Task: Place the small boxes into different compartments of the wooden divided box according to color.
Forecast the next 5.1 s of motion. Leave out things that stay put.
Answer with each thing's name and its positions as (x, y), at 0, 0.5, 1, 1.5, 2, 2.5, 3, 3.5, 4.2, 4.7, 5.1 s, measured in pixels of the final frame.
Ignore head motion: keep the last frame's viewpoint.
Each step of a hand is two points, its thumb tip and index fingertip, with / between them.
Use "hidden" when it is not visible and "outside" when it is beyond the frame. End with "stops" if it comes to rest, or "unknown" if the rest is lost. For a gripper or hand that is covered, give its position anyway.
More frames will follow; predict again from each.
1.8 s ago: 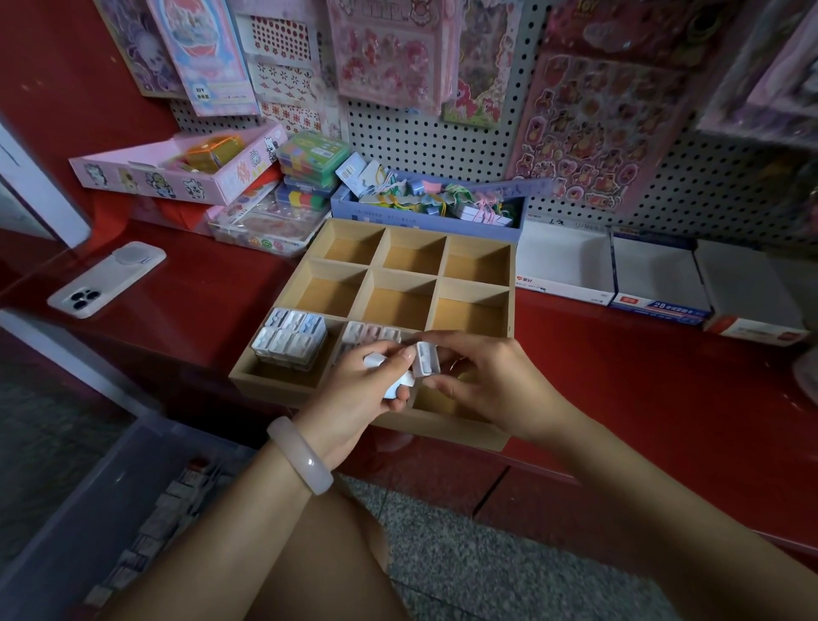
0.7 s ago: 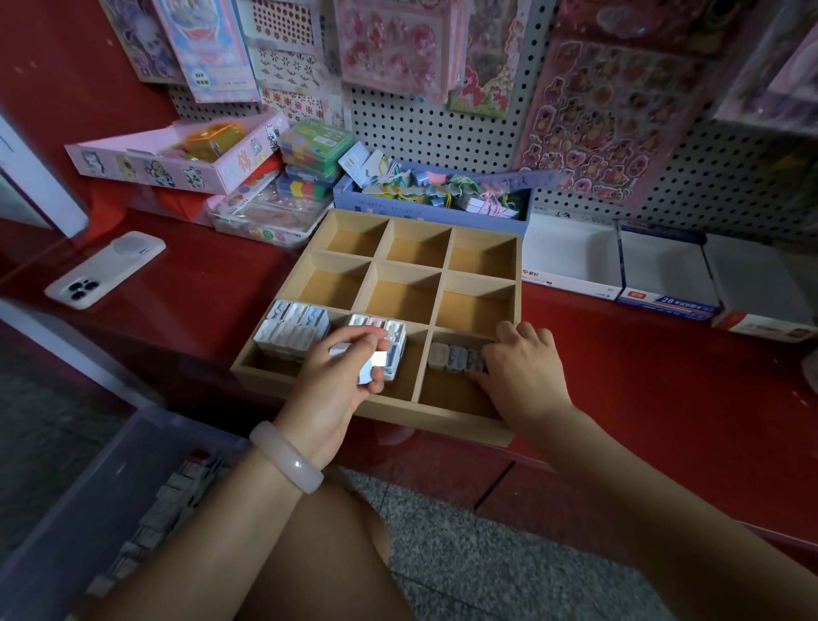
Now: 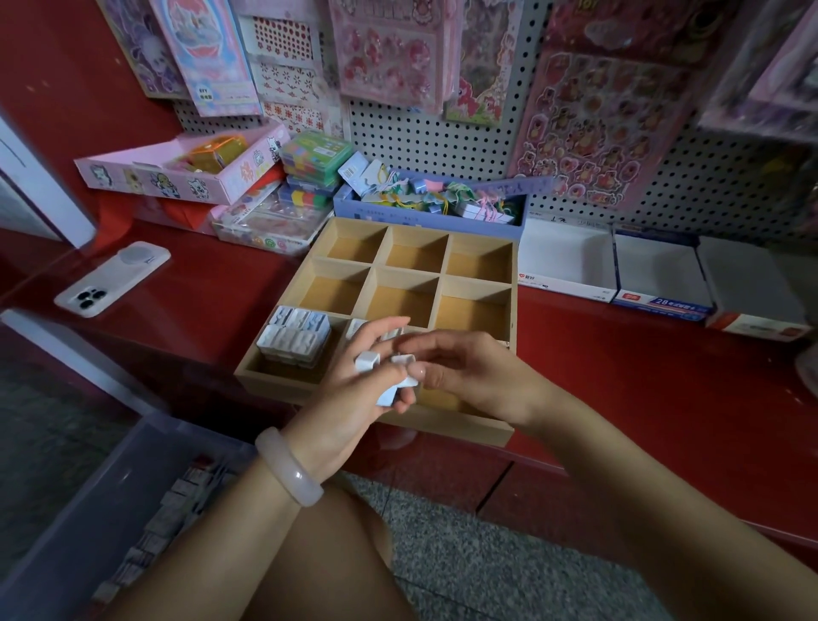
white pencil sharpener: (404, 362) (463, 377) (436, 383) (431, 377) hidden hidden hidden (431, 380) stops
light blue pencil sharpener: (390, 393) (382, 390) (376, 394) (378, 391) (394, 377) (413, 378) (439, 367) (454, 380) stops
white pencil sharpener: (367, 362) (365, 362) (360, 364) (358, 365) (363, 378) (369, 383) (375, 386) (360, 385) (382, 374) (416, 379) (473, 381)
left hand: (407, 361)/(416, 320) (398, 360)/(413, 332) (391, 366)/(409, 335) (393, 358)/(407, 342) (385, 339)/(406, 331) (393, 349)/(415, 341) (401, 353)/(419, 350) (391, 354)/(394, 353) (382, 344)/(404, 345) (405, 347)/(434, 348) (400, 348)/(416, 332)
right hand: (408, 369)/(397, 356) (463, 378)/(458, 361) (435, 393)/(426, 356) (427, 391)/(434, 354) (395, 396)/(392, 359) (405, 397)/(402, 359) (435, 387)/(430, 347) (444, 392)/(440, 343) (447, 386)/(459, 357) (421, 394)/(403, 351) (462, 393)/(464, 347)

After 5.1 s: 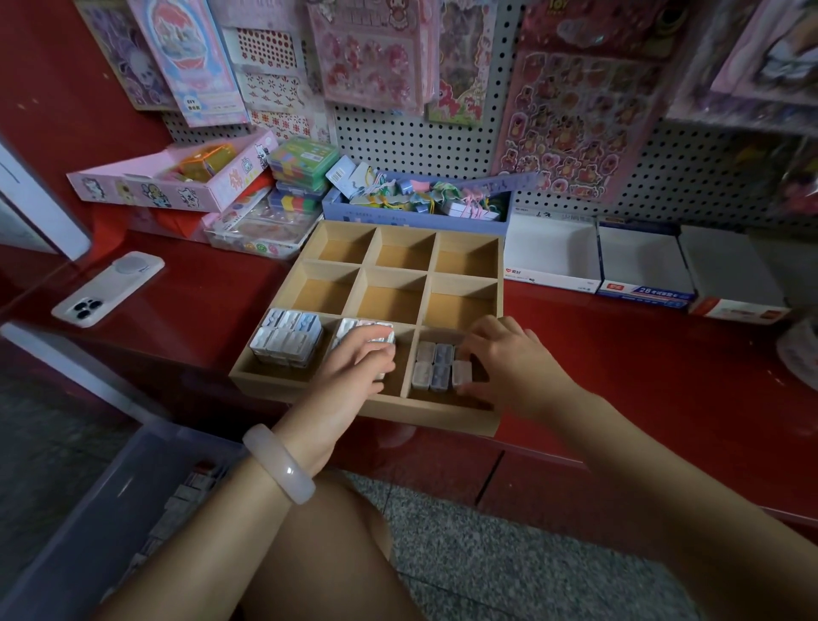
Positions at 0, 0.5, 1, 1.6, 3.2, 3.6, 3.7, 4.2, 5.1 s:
left hand: (386, 343)/(401, 327) (381, 349)/(395, 331) (371, 350)/(385, 331) (109, 358)/(103, 325) (257, 481)/(258, 481) unknown
right hand: (450, 386)/(451, 342) (449, 382)/(459, 340) (449, 380)/(462, 356) (159, 411)/(167, 360) (216, 478)/(192, 486) unknown

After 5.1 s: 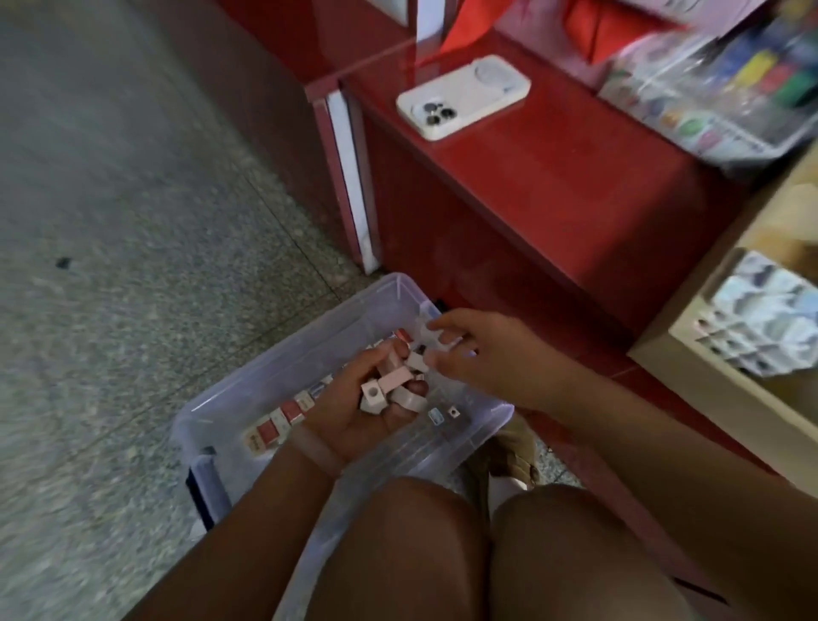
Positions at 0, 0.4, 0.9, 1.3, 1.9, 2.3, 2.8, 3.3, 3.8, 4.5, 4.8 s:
pale pink pencil sharpener: (447, 338) (494, 337) outside outside outside outside outside outside stops
white pencil sharpener: (409, 399) (463, 410) outside outside outside outside outside outside outside outside outside
pink pencil sharpener: (395, 379) (441, 382) outside outside outside outside outside outside outside outside outside
white pencil sharpener: (373, 397) (411, 409) (807, 460) outside outside outside outside outside outside outside outside
light blue pencil sharpener: hidden hidden (762, 498) outside outside outside outside outside outside outside outside
left hand: (407, 344)/(426, 348) (449, 331)/(466, 345) outside outside outside outside outside outside outside outside outside
right hand: (422, 352)/(419, 319) (496, 332)/(469, 308) outside outside outside outside outside outside outside outside outside

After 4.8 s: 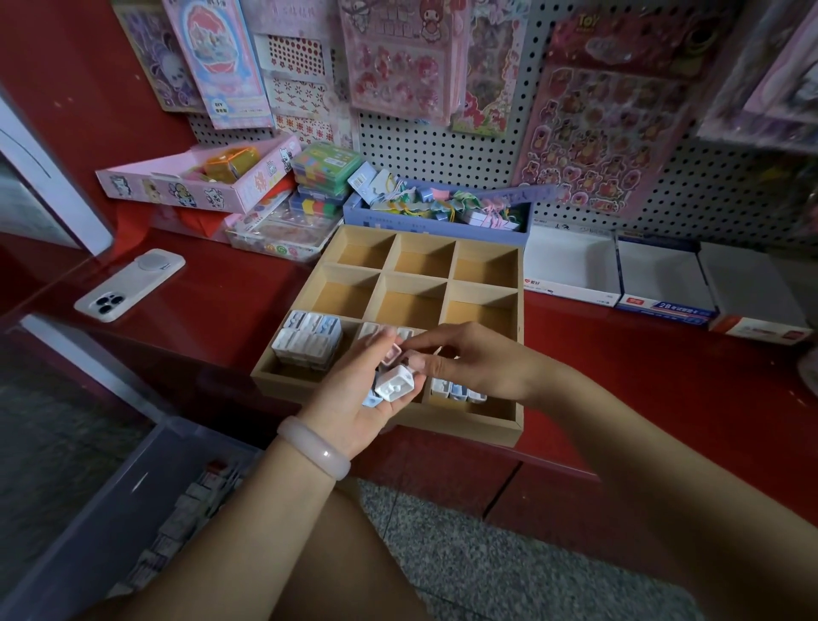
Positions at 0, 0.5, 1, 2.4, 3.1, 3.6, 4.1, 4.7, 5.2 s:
pink pencil sharpener: (412, 357) (475, 329) (484, 370) hidden hidden hidden hidden hidden hidden
white pencil sharpener: (394, 383) (395, 383) (401, 383) (418, 371) (428, 364) (445, 379) stops
pink pencil sharpener: (390, 355) (392, 356) (395, 357) (403, 352) (403, 352) (379, 358) (380, 359) (398, 356) (471, 360)
white pencil sharpener: hidden hidden hidden hidden (408, 377) (382, 381) (384, 381) (404, 392) (400, 389)
light blue pencil sharpener: (372, 398) (373, 398) (377, 397) (389, 388) (391, 386) (367, 395) (368, 396) (384, 400) (382, 399)
left hand: (397, 324)/(409, 330) (402, 330)/(414, 342) (409, 331)/(420, 339) (413, 328)/(428, 332) (412, 326)/(426, 331) (389, 335)/(400, 335) (390, 334)/(402, 339) (390, 332)/(421, 335) (399, 340)/(419, 356)
right hand: (408, 359)/(393, 351) (463, 343)/(464, 328) (466, 374)/(481, 334) (408, 391)/(424, 362) (417, 375)/(427, 357) (435, 390)/(438, 348) (430, 385)/(441, 335) (400, 370)/(384, 332) (468, 363)/(470, 345)

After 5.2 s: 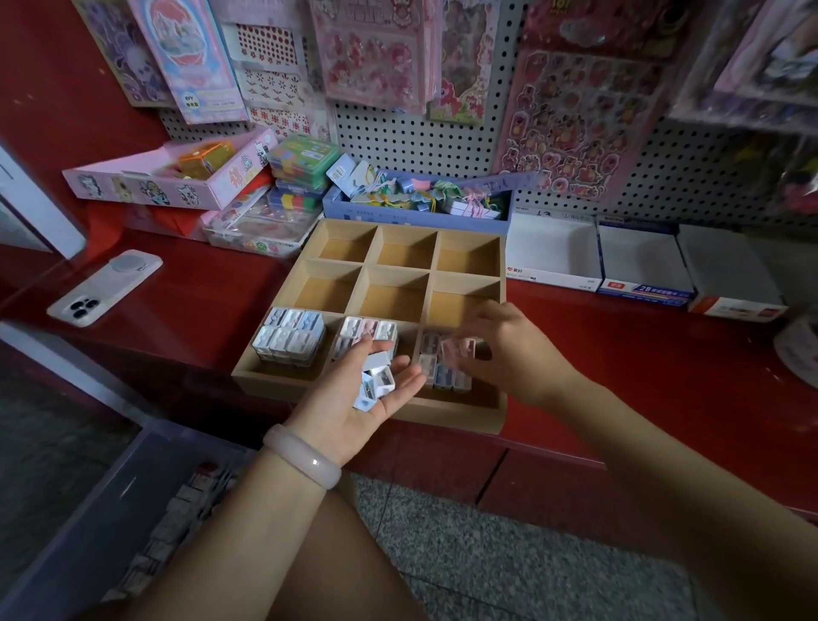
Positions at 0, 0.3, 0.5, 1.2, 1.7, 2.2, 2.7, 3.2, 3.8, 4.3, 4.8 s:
pink pencil sharpener: (454, 350) (446, 370) (446, 369) hidden hidden hidden hidden (445, 369) stops
light blue pencil sharpener: (376, 361) (373, 361) (374, 360) (397, 364) (415, 360) (419, 353) (435, 359) (462, 374) stops
white pencil sharpener: (382, 382) (381, 380) (381, 381) (389, 389) (387, 401) (390, 397) (388, 402) (379, 384) (382, 387) stops
light blue pencil sharpener: (364, 393) (363, 393) (362, 392) (370, 400) (366, 410) (373, 409) (378, 411) (364, 399) (362, 400) (367, 401) (369, 400)
left hand: (379, 333)/(400, 348) (384, 335)/(398, 343) (390, 338)/(401, 344) (397, 341)/(408, 332) (412, 364)/(424, 347) (412, 358)/(424, 346) (413, 362)/(418, 350) (394, 347)/(401, 342) (393, 354)/(407, 344) stops
right hand: (451, 353)/(452, 335) (448, 390)/(457, 365) (451, 401)/(458, 362) (406, 351)/(396, 351) (406, 385)/(409, 354) (416, 374)/(421, 339) (440, 379)/(439, 346) (462, 379)/(468, 342) (460, 378)/(472, 342) (456, 378)/(472, 348) (455, 377)/(465, 338)

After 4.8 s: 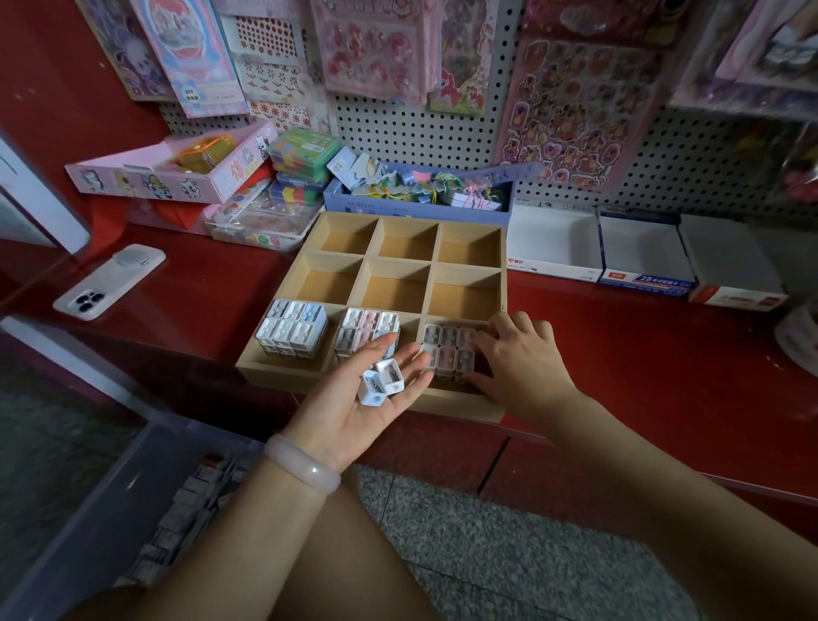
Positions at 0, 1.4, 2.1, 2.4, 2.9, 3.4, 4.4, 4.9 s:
white pencil sharpener: (390, 376) (413, 352) (431, 328) (431, 328) hidden hidden hidden hidden
light blue pencil sharpener: (372, 389) (374, 404) (356, 397) (367, 387) (392, 382) (407, 368) (424, 323) hidden
left hand: (400, 342)/(412, 335) (414, 358)/(416, 360) (388, 352)/(398, 356) (391, 350)/(400, 352) (371, 330)/(407, 335) (382, 326)/(415, 333) (308, 362)/(306, 326) (61, 470)/(72, 449)
right hand: (456, 366)/(466, 328) (413, 375)/(407, 336) (432, 336)/(440, 305) (430, 334)/(436, 301) (394, 401)/(381, 362) (408, 383)/(401, 347) (396, 321)/(398, 299) (148, 458)/(144, 444)

